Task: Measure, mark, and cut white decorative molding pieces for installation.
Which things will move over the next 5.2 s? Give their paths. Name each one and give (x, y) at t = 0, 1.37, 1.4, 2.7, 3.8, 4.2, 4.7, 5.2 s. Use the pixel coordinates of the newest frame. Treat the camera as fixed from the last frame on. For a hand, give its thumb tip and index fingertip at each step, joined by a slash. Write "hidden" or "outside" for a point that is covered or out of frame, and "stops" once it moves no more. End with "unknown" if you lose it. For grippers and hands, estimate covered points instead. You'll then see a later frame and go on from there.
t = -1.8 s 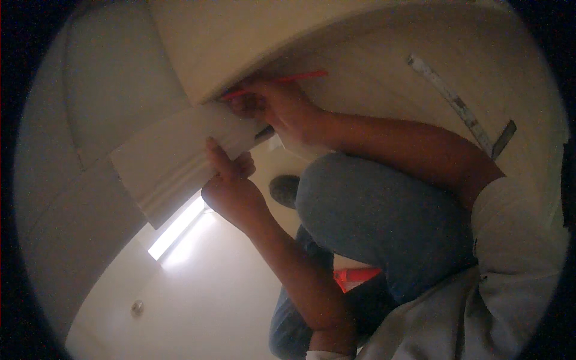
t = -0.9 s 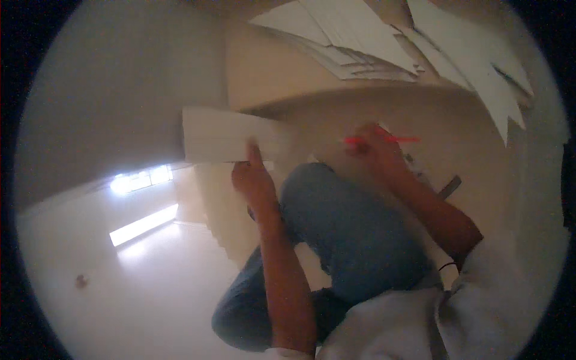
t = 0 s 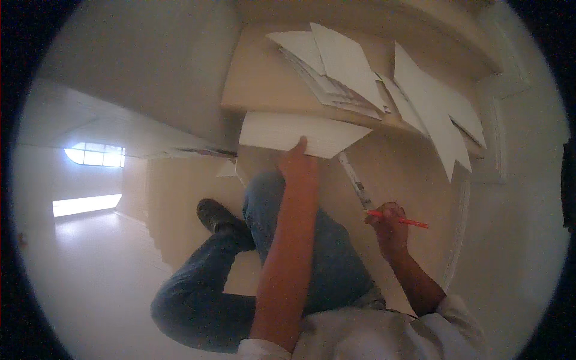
red pencil: (398, 220) (367, 123) (369, 122) (402, 210) (368, 171) (323, 189) (288, 176) (288, 179)
long white molding piece with angled end: (301, 134) (306, 125) (307, 125) (325, 155) (167, 212) (139, 198) (133, 203) (133, 202)
small triangular white molding piece: (227, 169) (227, 169) (227, 169) (227, 169) (227, 169) (227, 169) (288, 165) (294, 175)
left hand: (304, 143)/(301, 136) (323, 127)/(319, 124) (323, 127)/(319, 124) (329, 174)/(323, 160) (143, 227)/(140, 228) (110, 227)/(110, 212) (113, 223)/(114, 216) (134, 219)/(133, 216)
right hand: (380, 212)/(380, 213) (351, 118)/(348, 115) (353, 118)/(350, 116) (375, 218)/(374, 221) (336, 185)/(330, 182) (325, 196)/(328, 191) (290, 188)/(300, 175) (301, 186)/(305, 178)

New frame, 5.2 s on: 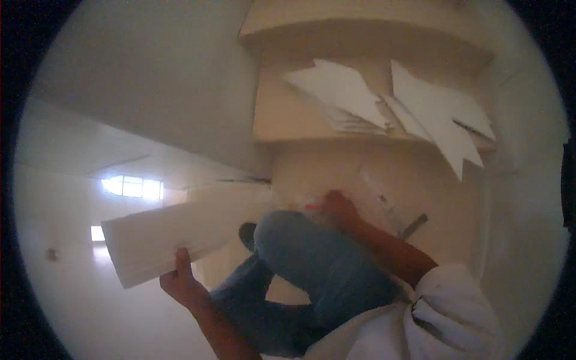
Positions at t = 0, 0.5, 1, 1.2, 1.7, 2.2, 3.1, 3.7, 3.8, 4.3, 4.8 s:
red pencil: (314, 207) (352, 182) (366, 193) (383, 178) hidden hidden hidden hidden hidden hidden hidden
long white molding piece with angled end: (176, 234) (215, 188) (260, 168) (270, 175) (210, 222) (223, 186) hidden hidden outside hidden hidden
small triangular white molding piece: (311, 203) (338, 178) (363, 152) (372, 143) hidden hidden hidden hidden hidden hidden hidden
left hand: (177, 247)/(175, 245) (220, 207)/(207, 201) (250, 180)/(250, 180) (261, 186)/(259, 189) (199, 219)/(202, 211) (191, 188)/(196, 178) unknown
right hand: (326, 212)/(329, 204) (366, 190)/(358, 185) (370, 197)/(376, 193) (376, 192)/(381, 190) unknown

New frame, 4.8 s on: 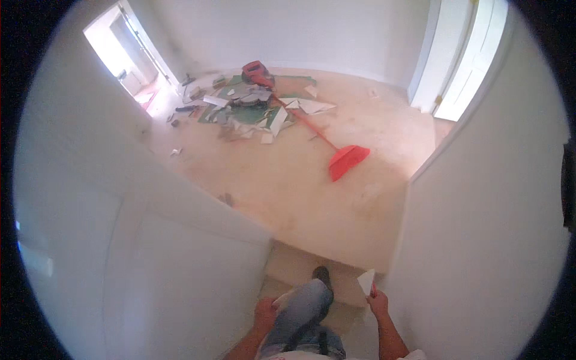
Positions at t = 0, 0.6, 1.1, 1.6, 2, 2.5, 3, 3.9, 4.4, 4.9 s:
red pencil: (373, 288) (418, 248) (385, 132) (294, 56) (271, 60) (255, 62) (243, 71) (238, 125) (244, 121) (241, 113)
long white molding piece with angled end: (284, 298) (297, 245) (243, 156) (183, 140) (170, 115) (171, 94) (185, 74) (213, 108) (220, 123) (216, 121)
small triangular white molding piece: (366, 282) (407, 240) (374, 133) (316, 98) (278, 79) (244, 66) (237, 74) (231, 126) (237, 125) (233, 115)
left hand: (277, 306)/(277, 301) (288, 254)/(286, 253) (240, 159)/(236, 160) (168, 134)/(169, 140) (162, 109)/(162, 113) (165, 87)/(165, 90) (177, 69)/(178, 72) (208, 104)/(211, 103) (220, 120)/(224, 120) (212, 107)/(214, 107)
right hand: (367, 298)/(371, 297) (407, 261)/(409, 262) (376, 140)/(378, 144) (287, 62)/(290, 66) (260, 65)/(265, 71) (246, 65)/(247, 68) (235, 73)/(237, 77) (235, 125)/(236, 128) (240, 123)/(241, 126) (235, 114)/(240, 116)

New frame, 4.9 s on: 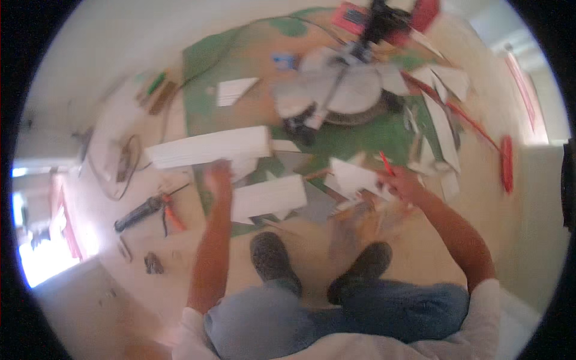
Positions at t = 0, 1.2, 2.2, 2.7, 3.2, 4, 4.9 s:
red pencil: (388, 166) (407, 150) (405, 144) (410, 123) (408, 97) (406, 91) hidden
small triangular white molding piece: (354, 177) (369, 159) (380, 145) (383, 121) (382, 93) (379, 82) (387, 83)
long white molding piece with pointed end: (212, 147) (299, 149) (341, 79) (347, 81) (346, 84) (337, 88) (344, 88)
left hand: (218, 164)/(222, 159) (248, 179)/(239, 163) (309, 89)/(311, 72) (318, 88)/(315, 75) (319, 89)/(316, 76) (320, 93)/(318, 77) (323, 94)/(325, 79)
right hand: (379, 179)/(374, 169) (395, 158)/(388, 156) (397, 152)/(392, 151) (400, 130)/(395, 130) (397, 100)/(392, 98) (396, 91)/(392, 89) outside

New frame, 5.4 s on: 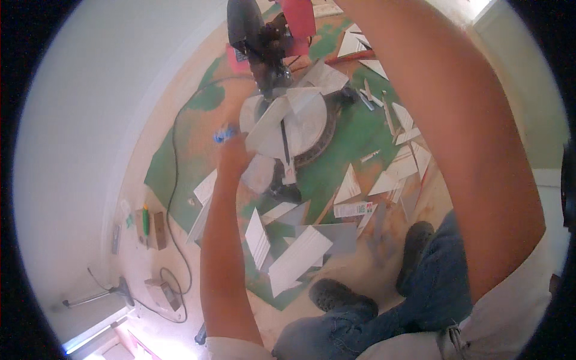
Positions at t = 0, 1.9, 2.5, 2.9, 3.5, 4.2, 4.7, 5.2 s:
long white molding piece with pointed end: (267, 126) (266, 126) (267, 127) (268, 128) (268, 131) (270, 129) (267, 138) (266, 135)
red and black miter saw: (275, 74) (277, 84) (279, 85) (278, 89) (278, 95) (278, 101) (267, 124) (273, 129)
left hand: (254, 151)/(247, 136) (251, 155)/(241, 143) (253, 154)/(240, 145) (252, 154)/(241, 143) (254, 154)/(243, 139) (254, 151)/(248, 142) stops

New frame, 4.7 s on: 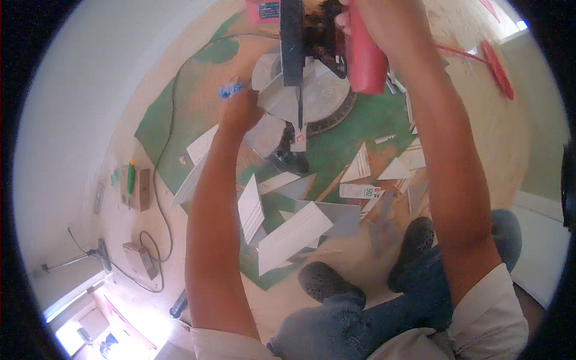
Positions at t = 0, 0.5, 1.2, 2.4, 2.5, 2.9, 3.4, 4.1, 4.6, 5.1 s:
red pencil: hidden (391, 11) (390, 76) outside outside (344, 57) (357, 50) (336, 59) (409, 117) (430, 149)
small triangular white molding piece: (325, 63) (325, 63) (325, 63) (325, 63) (325, 63) (320, 63) (312, 66) (318, 76) (397, 130) (405, 167)
long white molding piece with pointed end: (278, 97) (278, 94) (283, 91) (279, 93) (284, 89) (278, 93) (276, 94) (276, 95) (277, 91) (246, 114)
red and black miter saw: (308, 56) (309, 67) (300, 91) (305, 32) stops
gray-backed triangular molding offcut: hidden hidden hidden hidden hidden hidden (337, 78) (354, 94) (367, 106) (367, 106)
left hand: (260, 109)/(256, 101) (260, 107)/(258, 101) (265, 106)/(259, 94) (261, 113)/(252, 98) (262, 114)/(252, 96) (260, 115)/(249, 99) (258, 114)/(248, 99) (258, 114)/(246, 98) (260, 112)/(251, 89) (228, 142)/(218, 119)
right hand: outside (349, 27)/(358, 16) (345, 73)/(359, 46) outside outside (348, 66)/(344, 55) (352, 60)/(351, 55) (332, 70)/(330, 56) (409, 132)/(408, 121) (422, 173)/(419, 163)

